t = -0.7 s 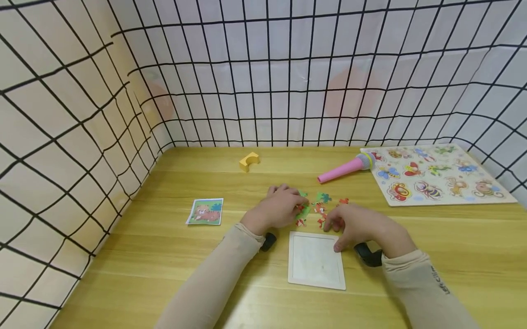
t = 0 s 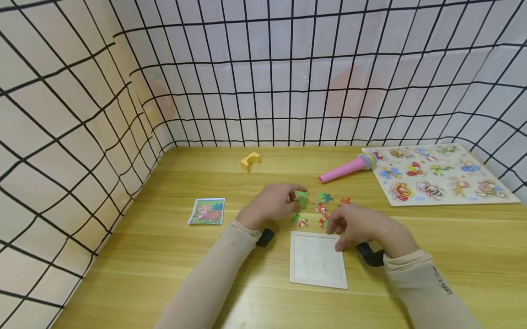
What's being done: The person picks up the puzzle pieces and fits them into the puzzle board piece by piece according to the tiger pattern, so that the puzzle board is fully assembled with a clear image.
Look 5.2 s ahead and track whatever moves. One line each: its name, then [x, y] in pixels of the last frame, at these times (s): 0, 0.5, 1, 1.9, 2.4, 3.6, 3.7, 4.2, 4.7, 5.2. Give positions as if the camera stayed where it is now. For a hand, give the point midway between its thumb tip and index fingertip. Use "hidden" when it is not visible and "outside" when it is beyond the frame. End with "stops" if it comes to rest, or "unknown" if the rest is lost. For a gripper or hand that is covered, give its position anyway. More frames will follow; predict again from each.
green and orange corner puzzle piece: [301, 202] [304, 208] [303, 234] [301, 239] stops
left hand: [306, 200] [309, 209] [307, 234] [308, 244] [307, 243] [303, 243] [303, 243] [303, 220] [305, 193] [304, 197]

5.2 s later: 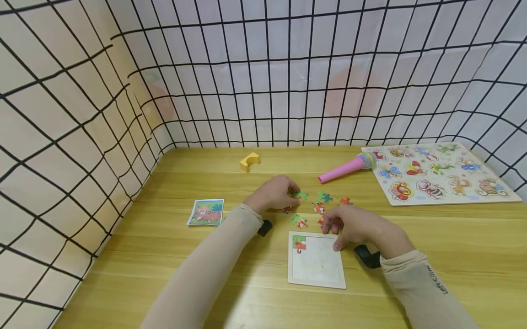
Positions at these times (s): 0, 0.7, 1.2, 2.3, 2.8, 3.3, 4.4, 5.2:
green edge puzzle piece: [301, 196] [299, 200] [302, 200] [315, 243] stops
left hand: [304, 197] [302, 200] [303, 202] [316, 245] [310, 252] [310, 252] [309, 244] [306, 243]

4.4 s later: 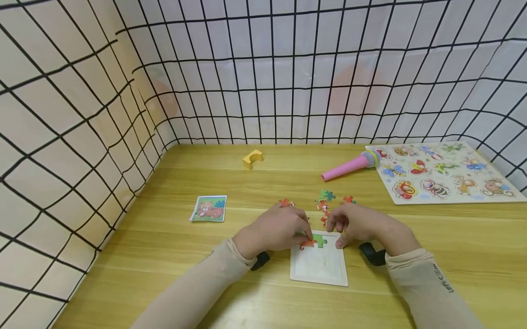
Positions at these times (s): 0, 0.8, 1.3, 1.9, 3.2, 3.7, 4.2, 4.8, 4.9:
left hand: [312, 241] [309, 241] [296, 237] stops
right hand: [334, 239] [335, 239] [335, 239] [335, 239] [357, 214] [347, 201] [340, 198] [327, 192] [327, 192]

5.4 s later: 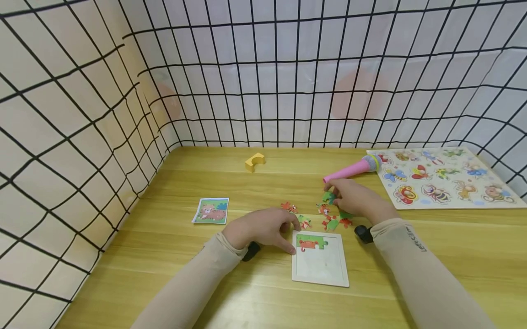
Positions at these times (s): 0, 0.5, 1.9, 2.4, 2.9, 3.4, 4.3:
green puzzle piece with teal bush: [329, 197] [333, 200] [332, 243] stops
right hand: [332, 198] [337, 199] [337, 238] [337, 240] [334, 243] stops

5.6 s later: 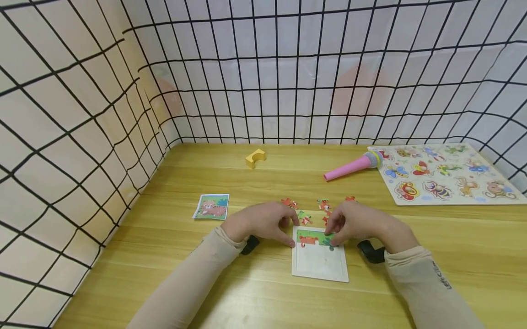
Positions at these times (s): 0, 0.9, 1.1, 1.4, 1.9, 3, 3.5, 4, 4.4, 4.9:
white square puzzle board: [319, 253] [319, 253] [319, 253] [319, 253] [319, 253] [320, 251] [321, 251] [320, 249] [321, 242] [322, 238]
orange tiger face puzzle piece: [324, 205] [324, 205] [324, 205] [323, 204] [325, 202] [332, 210] [325, 229] [324, 232] [319, 233] [314, 233]
right hand: [332, 240] [330, 209] [328, 205] [326, 201] [325, 199] [332, 211] [326, 230] [326, 235] [323, 236] [314, 237]

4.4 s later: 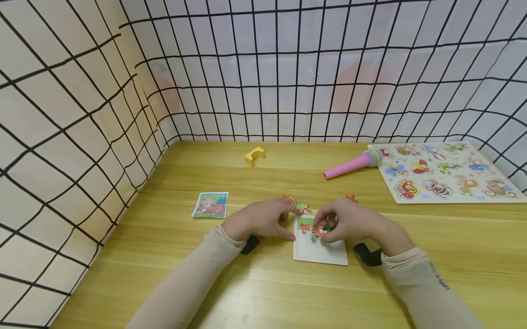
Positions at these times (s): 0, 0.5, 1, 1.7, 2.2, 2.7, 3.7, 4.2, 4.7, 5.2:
orange tiger face puzzle piece: [319, 232] [314, 232] [311, 233] [311, 231] [308, 231] stops
left hand: [302, 227] [302, 225] [302, 225] [302, 224] [302, 225] [302, 225] [302, 225] [301, 224] [290, 206] [292, 202]
right hand: [322, 235] [313, 236] [311, 236] [310, 236] [309, 235] [311, 237] [311, 234] [312, 234] [328, 224] [334, 232]

